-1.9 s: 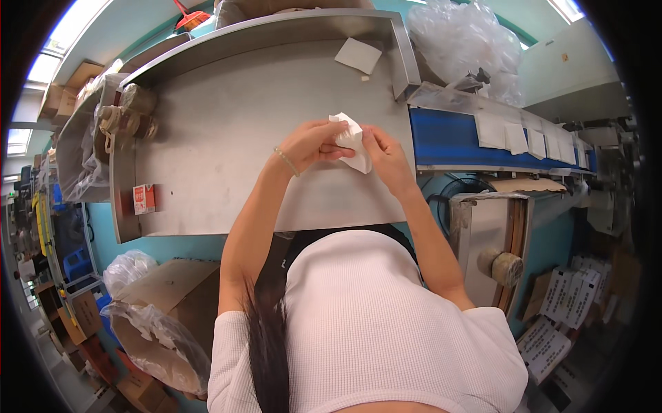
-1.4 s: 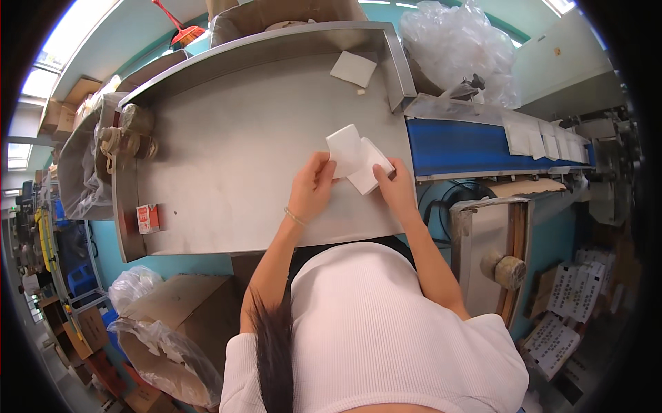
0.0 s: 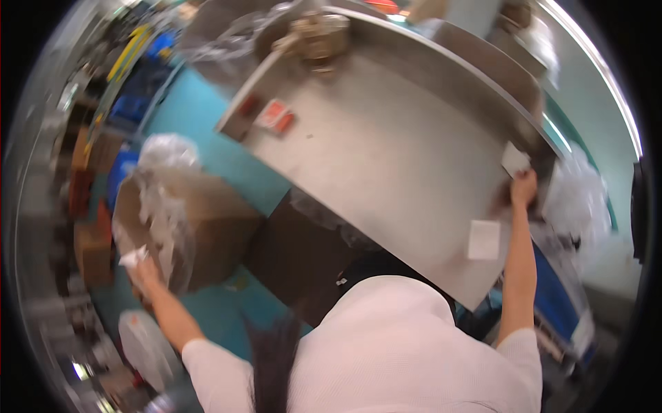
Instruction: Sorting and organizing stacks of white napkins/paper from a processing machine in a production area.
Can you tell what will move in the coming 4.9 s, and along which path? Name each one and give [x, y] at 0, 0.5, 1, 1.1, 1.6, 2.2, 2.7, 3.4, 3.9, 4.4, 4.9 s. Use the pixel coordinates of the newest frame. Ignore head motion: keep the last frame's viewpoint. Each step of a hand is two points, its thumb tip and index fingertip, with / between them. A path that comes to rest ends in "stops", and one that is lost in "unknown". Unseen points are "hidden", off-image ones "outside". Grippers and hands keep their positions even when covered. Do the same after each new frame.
small stack of white napkins: [483, 240] [483, 240] [478, 248] [477, 246] [502, 254] [560, 323] [560, 323] hidden hidden hidden hidden
flat white square napkin: [515, 160] [517, 203] [493, 252] [490, 250] [510, 258] [560, 324] [560, 324] hidden hidden hidden hidden
tape-wrapped cylindrical weight: [485, 391] [485, 391] [485, 391] [485, 391] [485, 391] [485, 391] [485, 391] [485, 391] [425, 412] outside outside
left hand: [152, 251]/[147, 250] [291, 191]/[284, 182] [461, 222]/[463, 215] [466, 234]/[464, 220] [471, 243]/[474, 223] [472, 391]/[478, 411] [446, 408]/[435, 401] [468, 402]/[486, 409] [412, 408]/outside outside outside
right hand: [522, 170]/[526, 171] [528, 215]/[527, 212] [495, 238]/[493, 231] [491, 231]/[490, 225] [507, 262]/[508, 260] [522, 308]/[523, 308] outside outside outside outside outside

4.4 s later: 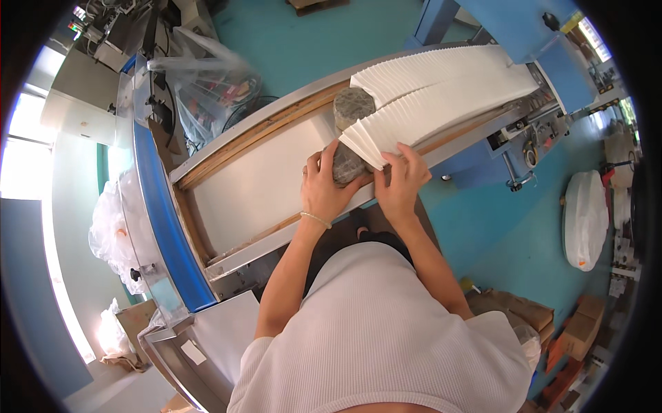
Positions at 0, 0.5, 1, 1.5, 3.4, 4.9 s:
tape-wrapped cylindrical weight: [346, 163] [357, 148] [357, 148] [357, 148] [355, 156] [358, 153]
loose bunch of white napkins: [367, 144] [427, 154] [452, 147] [378, 186] hidden hidden
bundle of folded white napkins: hidden hidden hidden hidden [379, 144] [304, 205]
left hand: [359, 181]/[334, 142] [369, 173]/[361, 150] [392, 186]/[392, 171] [371, 189]/[366, 168] [354, 175]/[332, 140] [274, 210]/[298, 185]
right hand: [383, 169]/[387, 155] [449, 154]/[434, 139] [446, 172]/[430, 149] [399, 178]/[409, 150] [456, 246]/[465, 237] [309, 211]/[299, 174]

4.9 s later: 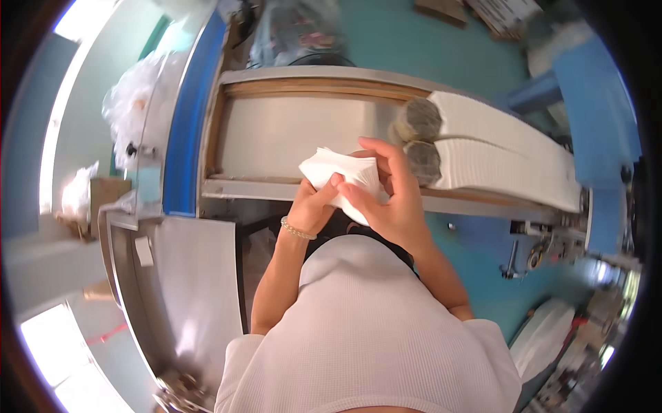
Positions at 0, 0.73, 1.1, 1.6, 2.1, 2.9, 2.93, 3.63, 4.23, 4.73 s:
tape-wrapped cylindrical weight: [419, 163] [419, 163] [419, 163] [419, 163] [419, 163] [419, 163] [419, 163] [377, 147] [385, 146] [369, 152]
bundle of folded white napkins: [342, 179] [226, 245] [195, 261] [180, 283] [180, 292] hidden hidden hidden hidden hidden
long row of folded white napkins: hidden hidden hidden hidden hidden [497, 172] [497, 172] [497, 172] [497, 172] [467, 173]
left hand: [314, 166]/[345, 156] [222, 224]/[232, 227] [184, 263]/[192, 239] [176, 289]/[175, 268] [175, 299]/[176, 278] [220, 223]/[219, 214] [228, 217]/[227, 207] [374, 161]/[362, 131] [385, 172]/[372, 136] [374, 168]/[369, 143]
right hand: [351, 188]/[362, 148] [209, 265]/[201, 235] [173, 274]/[169, 258] [164, 294]/[161, 288] [164, 301]/[161, 293] [206, 226]/[204, 214] [221, 229]/[219, 219] [405, 183]/[414, 171] [411, 179]/[428, 163] [539, 188]/[550, 191]

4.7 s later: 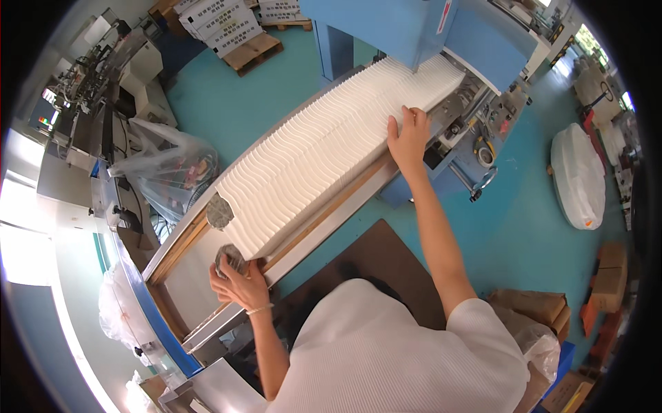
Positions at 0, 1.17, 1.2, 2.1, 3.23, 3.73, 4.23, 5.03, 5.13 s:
tape-wrapped cylindrical weight: [230, 260] [180, 284] [180, 284] [180, 284] [373, 138] stops
long row of folded white napkins: [321, 188] [269, 223] [270, 222] outside outside outside outside outside outside
left hand: [247, 263]/[221, 257] [223, 266]/[220, 261] [224, 267]/[220, 261] outside outside outside outside outside outside
right hand: [392, 119]/[405, 107] [315, 192]/[327, 163] [316, 190]/[326, 165] outside [367, 150]/[384, 122] outside/[265, 398] outside/[262, 397] [206, 384]/[203, 376] [229, 386]/[229, 381]

